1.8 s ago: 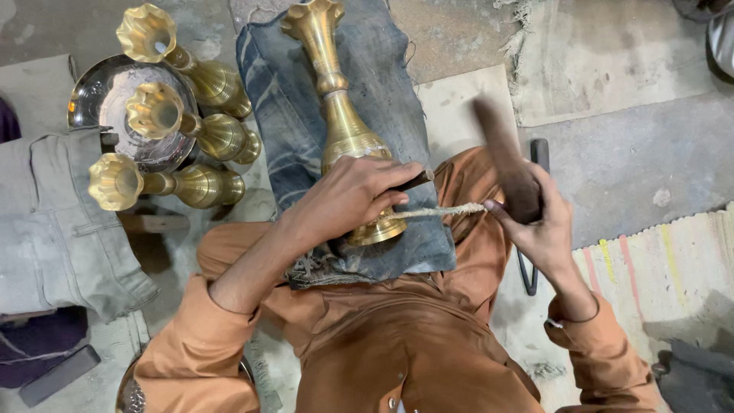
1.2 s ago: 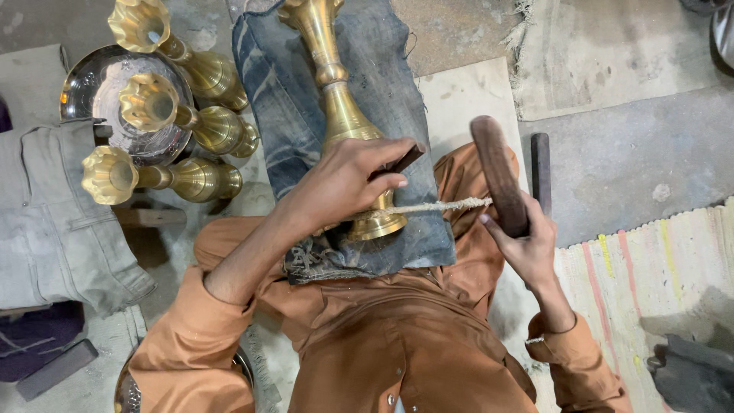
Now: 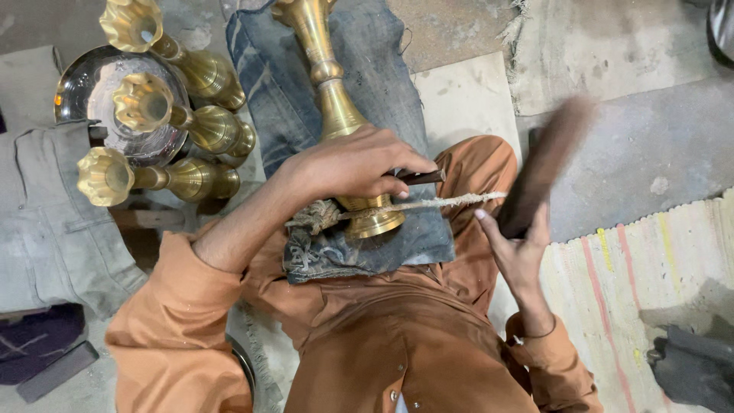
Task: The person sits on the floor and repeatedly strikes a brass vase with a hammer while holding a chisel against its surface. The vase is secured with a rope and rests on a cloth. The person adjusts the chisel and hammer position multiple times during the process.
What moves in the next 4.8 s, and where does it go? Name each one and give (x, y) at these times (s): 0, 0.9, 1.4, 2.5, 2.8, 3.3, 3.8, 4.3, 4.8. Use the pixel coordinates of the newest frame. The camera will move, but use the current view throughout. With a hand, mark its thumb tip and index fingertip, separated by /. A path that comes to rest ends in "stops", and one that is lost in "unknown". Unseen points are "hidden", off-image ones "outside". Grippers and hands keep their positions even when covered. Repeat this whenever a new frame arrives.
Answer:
wooden mallet stick: (544, 170) (514, 104) (475, 154) (521, 167) (478, 189) (495, 206) (565, 208) (515, 197) (495, 156)
small metal chisel: (415, 178) (385, 168) (391, 171) (402, 173) (407, 176) (412, 192) (414, 193) (384, 155) (363, 168)
left hand: (408, 195)/(438, 171) (397, 180)/(394, 149) (397, 187)/(397, 157) (406, 191)/(416, 154) (405, 199)/(422, 166) (396, 207)/(432, 190) (396, 208)/(431, 189) (399, 170)/(408, 139) (379, 178)/(369, 149)
right hand: (481, 209)/(520, 187) (503, 163)/(534, 103) (522, 171)/(516, 132) (492, 204)/(531, 171) (489, 205)/(516, 174) (467, 223)/(506, 201) (487, 211)/(523, 201) (469, 217)/(495, 205) (500, 194)/(528, 157)

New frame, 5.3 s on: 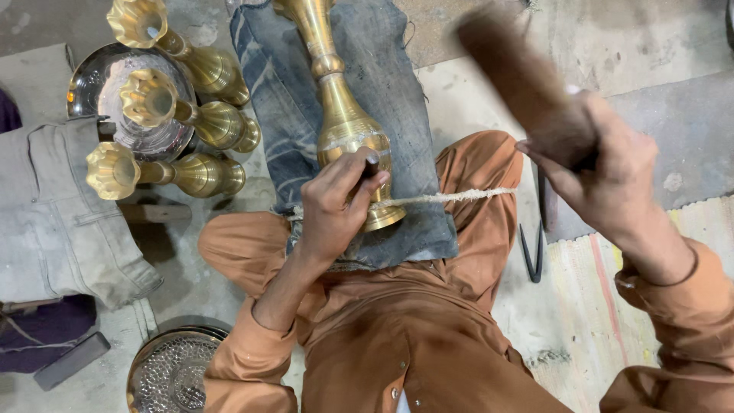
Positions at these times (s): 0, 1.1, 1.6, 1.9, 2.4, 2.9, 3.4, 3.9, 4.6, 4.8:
wooden mallet stick: (532, 94) (461, 159) (482, 181) (467, 191) (482, 163) (529, 144) (487, 156) (605, 84) (575, 86) (538, 106)
small metal chisel: (369, 168) (349, 201) (349, 202) (349, 203) (351, 219) (392, 167) (385, 143) (404, 150) stops
left hand: (386, 173)/(373, 151) (374, 187)/(362, 173) (364, 194)/(345, 191) (373, 194)/(347, 192) (377, 194)/(364, 189) (402, 183)/(401, 157) (399, 164)/(385, 140) (408, 170)/(414, 134) stops
right hand: (531, 150)/(572, 93) (520, 155)/(502, 102) (532, 135)/(483, 111) (510, 143)/(480, 124) (526, 134)/(488, 113) (515, 172)/(546, 131) (501, 193)/(520, 157) (539, 143)/(574, 128) (515, 146)/(549, 130) (507, 151)/(550, 116)

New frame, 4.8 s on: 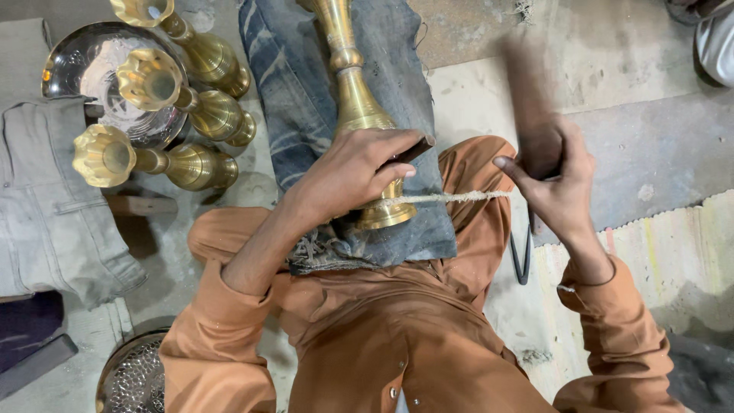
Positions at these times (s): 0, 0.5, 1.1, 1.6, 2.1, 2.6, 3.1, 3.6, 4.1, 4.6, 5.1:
wooden mallet stick: (533, 115) (573, 92) (540, 120) (509, 128) (470, 144) (573, 85) (487, 140) (503, 134) (555, 93) (515, 117) (438, 132)
small metal chisel: (411, 150) (404, 159) (402, 169) (398, 142) (411, 143) (410, 149) (405, 152) (400, 160) (398, 163) (350, 140) (304, 92)
left hand: (411, 173)/(418, 137) (406, 176)/(414, 144) (403, 186)/(410, 158) (406, 163)/(403, 128) (413, 165)/(419, 127) (412, 170)/(421, 137) (409, 172)/(415, 143) (406, 179)/(412, 145) (400, 183)/(405, 155) (375, 149)/(373, 138) (309, 71)/(305, 73)
right hand: (502, 156)/(544, 125) (501, 159)/(532, 143) (497, 162)/(538, 134) (500, 176)/(527, 136) (504, 164)/(504, 131) (507, 149)/(539, 111) (518, 158)/(516, 118) (521, 155)/(537, 112) (507, 155)/(538, 120) (490, 172)/(517, 138) (424, 201)/(418, 163)

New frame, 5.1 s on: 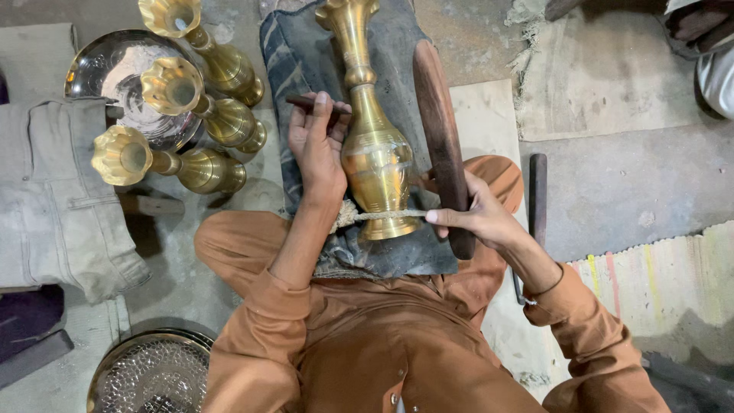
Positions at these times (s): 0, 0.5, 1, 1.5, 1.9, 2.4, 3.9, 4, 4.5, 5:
wooden mallet stick: (444, 149) (441, 145) (471, 121) (464, 97) (421, 106) (423, 115) (427, 112) (415, 109) (452, 159) (452, 151)
small metal chisel: (317, 104) (314, 154) (355, 176) (358, 176) (357, 175) (362, 182) (369, 195) (368, 196) (365, 225) (362, 213)
left hand: (322, 85)/(319, 86) (328, 155)/(314, 135) (373, 179)/(358, 162) (378, 176)/(364, 161) (381, 176)/(373, 170) (385, 177)/(376, 173) (389, 190)/(372, 181) (389, 187)/(379, 183) (385, 199)/(373, 191) (381, 197)/(367, 187)
right hand: (427, 216)/(423, 178) (440, 207)/(436, 169) (534, 149)/(494, 83) (523, 78)/(449, 41) (494, 83)/(408, 58) (486, 80)/(385, 78) (524, 115)/(471, 19) (520, 125)/(474, 31) (515, 131)/(416, 132) (519, 130)/(420, 123)

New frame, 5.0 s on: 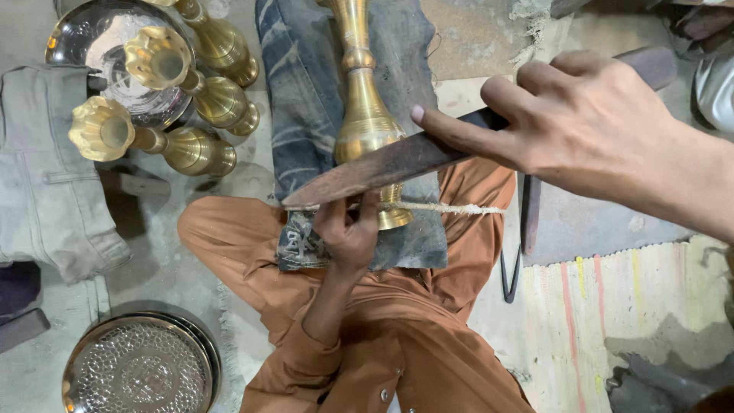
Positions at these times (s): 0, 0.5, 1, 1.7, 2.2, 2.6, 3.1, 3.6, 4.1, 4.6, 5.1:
wooden mallet stick: (450, 145) (468, 120) (452, 109) (442, 118) (444, 127) (449, 121) (442, 130) (452, 150) (462, 152) (517, 85) (570, 76)
small metal chisel: (354, 204) (344, 182) (346, 178) (350, 188) (354, 193) (357, 184) (363, 191) (377, 134) (396, 135) (404, 133) (412, 130)
left hand: (375, 189)/(360, 177) (367, 171)/(350, 156) (371, 171)/(360, 169) (373, 173)/(355, 161) (376, 175)/(363, 161) (379, 176)/(365, 176) (381, 185)/(370, 183) (392, 154)/(383, 110) (409, 154)/(415, 110) (414, 153)/(418, 106) (419, 152)/(427, 103)
right hand: (519, 127)/(418, 113) (544, 99)/(456, 74) (502, 85)/(418, 45) (499, 92)/(411, 75) (511, 90)/(413, 80) (509, 99)/(432, 72) (511, 115)/(458, 72) (482, 180)/(488, 142) (486, 178)/(493, 143) (510, 140)/(541, 119) (507, 142)/(542, 116)

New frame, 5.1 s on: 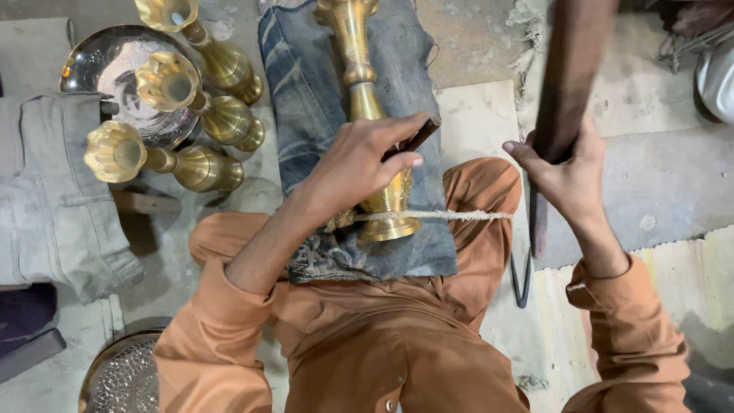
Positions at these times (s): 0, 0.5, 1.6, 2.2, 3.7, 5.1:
wooden mallet stick: (570, 78) (569, 77) (587, 91) (496, 145) (679, 116) (686, 183)
small metal chisel: (415, 139) (420, 140) (427, 152) (428, 155) (426, 166) (425, 182)
left hand: (424, 160)/(428, 112) (422, 163)/(432, 116) (427, 173)/(443, 131) (426, 180)/(445, 142) (423, 185)/(440, 147) (418, 197)/(443, 164)
right hand: (511, 146)/(545, 118) (513, 153)/(543, 129) (518, 158)/(554, 135) (516, 161)/(548, 133) (554, 166)/(598, 148) (566, 175)/(601, 169)

